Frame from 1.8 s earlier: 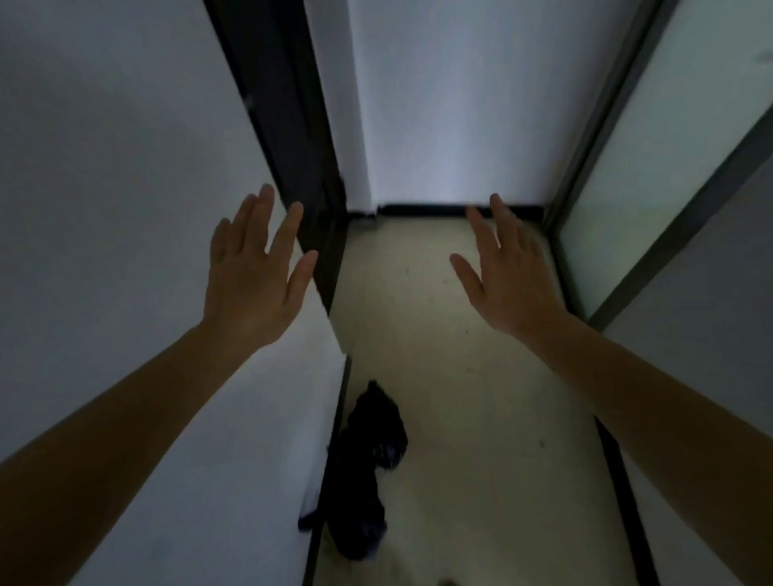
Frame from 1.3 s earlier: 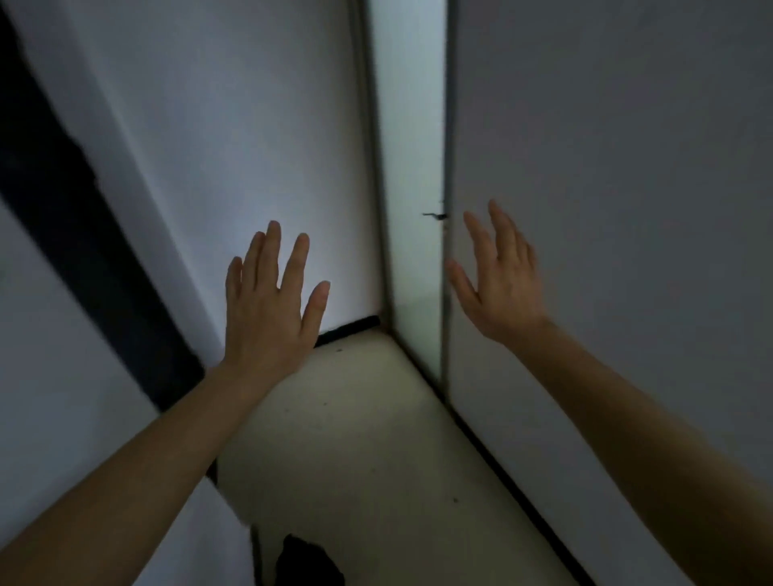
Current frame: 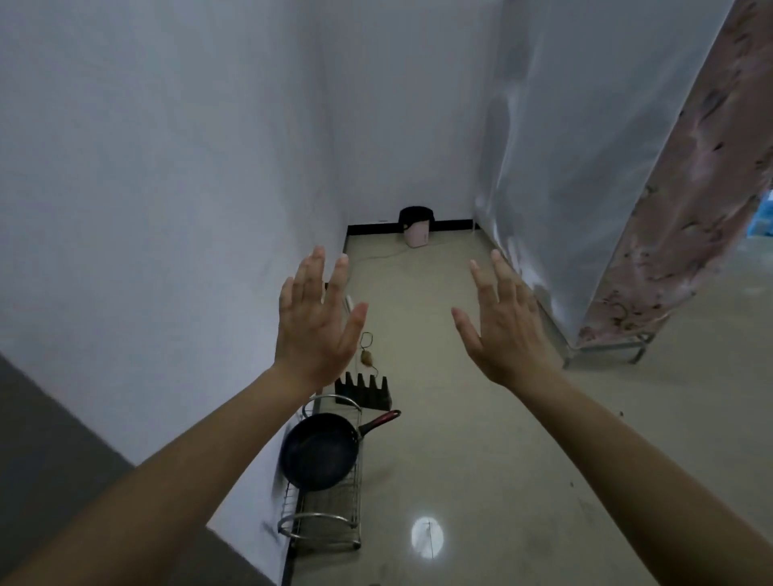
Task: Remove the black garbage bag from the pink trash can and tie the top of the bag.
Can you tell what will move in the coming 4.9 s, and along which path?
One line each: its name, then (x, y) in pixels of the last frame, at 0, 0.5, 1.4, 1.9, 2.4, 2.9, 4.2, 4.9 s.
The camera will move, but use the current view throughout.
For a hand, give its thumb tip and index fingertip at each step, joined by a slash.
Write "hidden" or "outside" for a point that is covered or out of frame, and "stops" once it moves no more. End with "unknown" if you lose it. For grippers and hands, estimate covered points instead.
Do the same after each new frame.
left hand: (362, 304)/(342, 261) (430, 167)/(419, 145) (454, 146)/(443, 139) (442, 119)/(433, 114) (426, 114)/(419, 109) (406, 140)/(399, 140) (398, 217)/(400, 219) (406, 199)/(406, 198)
right hand: (457, 311)/(477, 265) (498, 186)/(512, 161) (483, 149)/(484, 134) (464, 125)/(467, 114) (448, 114)/(452, 106) (432, 141)/(436, 137) (425, 213)/(429, 216) (421, 204)/(420, 203)

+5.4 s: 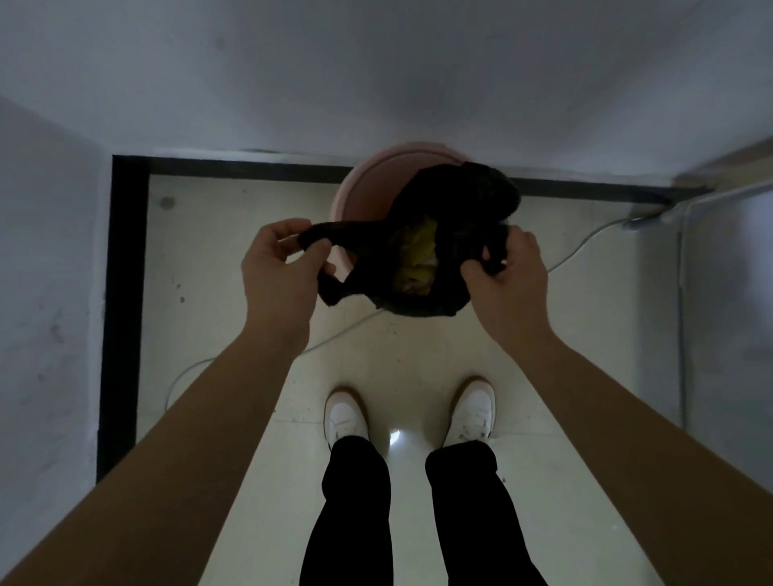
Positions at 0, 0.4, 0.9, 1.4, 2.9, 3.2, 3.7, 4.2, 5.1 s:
black garbage bag: (420, 244) (430, 240) (424, 317) (419, 308) outside outside (620, 453) (590, 432) (593, 406)
left hand: (323, 249)/(310, 230) (309, 255)/(283, 235) (371, 351)/(356, 366) (376, 352)/(378, 356) unknown
right hand: (471, 264)/(485, 258) (484, 271)/(503, 259) (456, 322)/(487, 333) (436, 325)/(441, 335) unknown

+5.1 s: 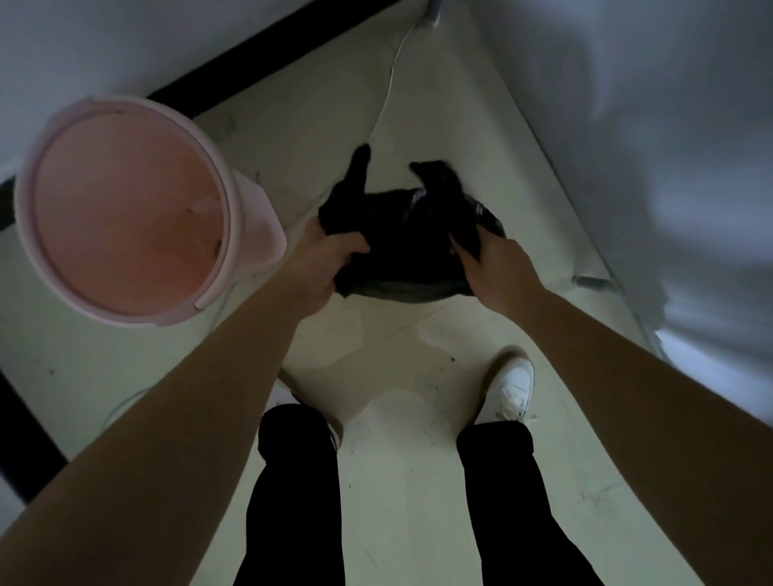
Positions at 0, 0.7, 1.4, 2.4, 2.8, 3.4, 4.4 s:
black garbage bag: (408, 239) (395, 263) (385, 307) (376, 265) (362, 280) (388, 293) (391, 265)
left hand: (375, 249)/(366, 226) (375, 260)/(377, 239) (365, 232)/(385, 255) (339, 229)/(339, 258) (322, 229)/(333, 259) (329, 230)/(331, 269) (298, 242)/(325, 260)
right hand: (454, 239)/(461, 234) (444, 269)/(456, 281) (423, 202)/(414, 203) (400, 279)/(421, 234) (402, 264)/(414, 267) (450, 248)/(432, 258) (487, 229)/(490, 231)

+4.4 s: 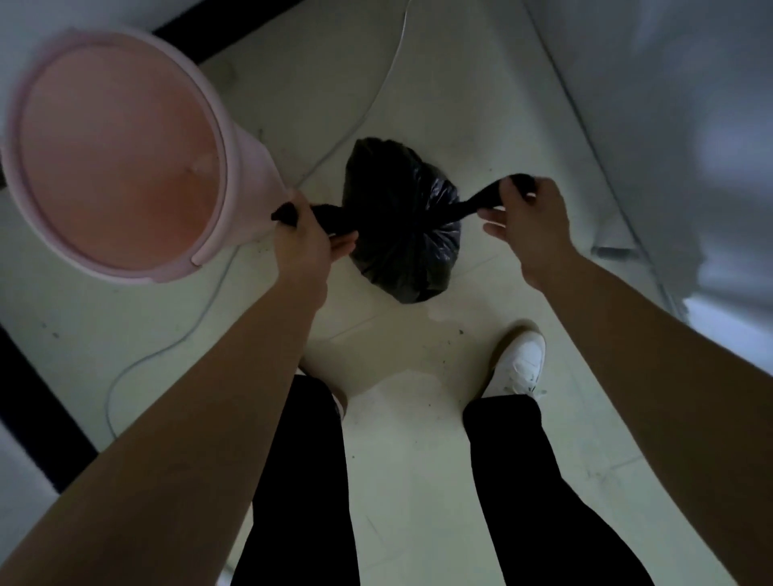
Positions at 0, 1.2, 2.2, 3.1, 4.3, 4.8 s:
black garbage bag: (401, 220) (401, 166) (387, 178) (393, 181) (389, 183) (380, 186)
left hand: (300, 192)/(330, 214) (345, 58)/(366, 77) (362, 73)/(377, 85) (345, 85)/(380, 89) (368, 140)/(342, 135) (352, 112)/(351, 106)
right hand: (508, 180)/(510, 184) (448, 83)/(440, 95) (380, 119)/(378, 112) (440, 49)/(422, 48) (409, 141)/(399, 137) (393, 138)/(395, 139)

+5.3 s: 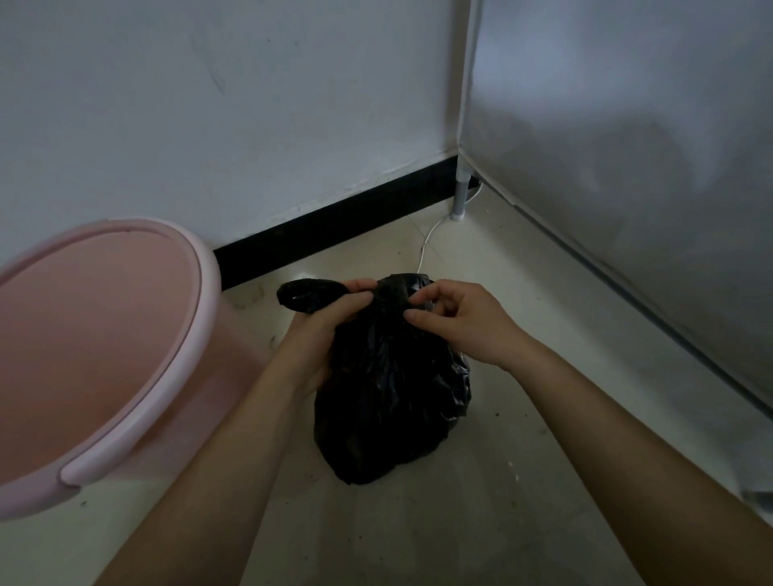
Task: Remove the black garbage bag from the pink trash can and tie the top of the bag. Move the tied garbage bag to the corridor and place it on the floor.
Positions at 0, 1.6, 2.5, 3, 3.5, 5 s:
black garbage bag: (390, 377) (411, 352) (412, 341) hidden hidden hidden
left hand: (370, 300)/(377, 285) (373, 311)/(294, 288) (382, 324)/(377, 312) unknown
right hand: (407, 312)/(409, 305) (458, 311)/(502, 279) (422, 334)/(428, 292) unknown

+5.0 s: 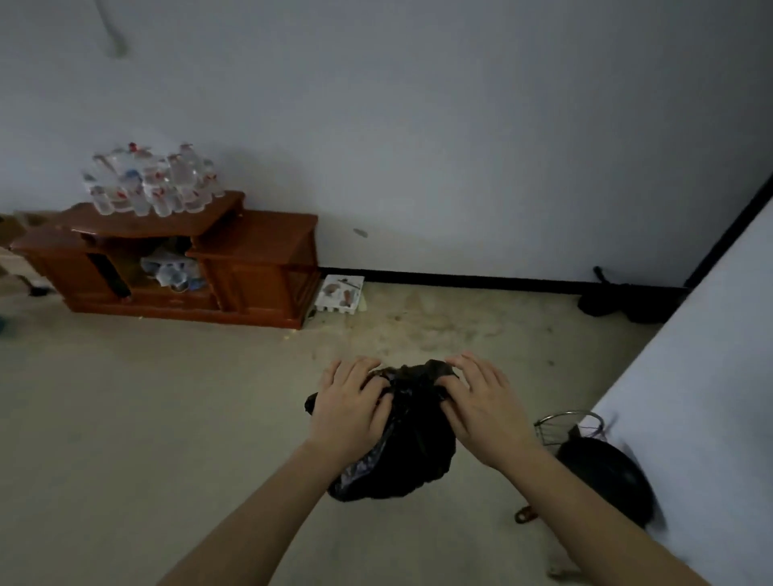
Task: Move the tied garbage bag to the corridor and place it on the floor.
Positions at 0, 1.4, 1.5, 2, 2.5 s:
black garbage bag: (405, 433) (574, 187) (587, 193) (621, 219) (580, 267)
left hand: (386, 392)/(380, 388) (578, 170)/(578, 172) (589, 177)/(588, 180) (614, 210)/(610, 216) (574, 261)/(573, 264)
right hand: (444, 397)/(445, 386) (599, 179)/(601, 181) (609, 187)/(610, 189) (630, 223)/(630, 225) (588, 268)/(588, 270)

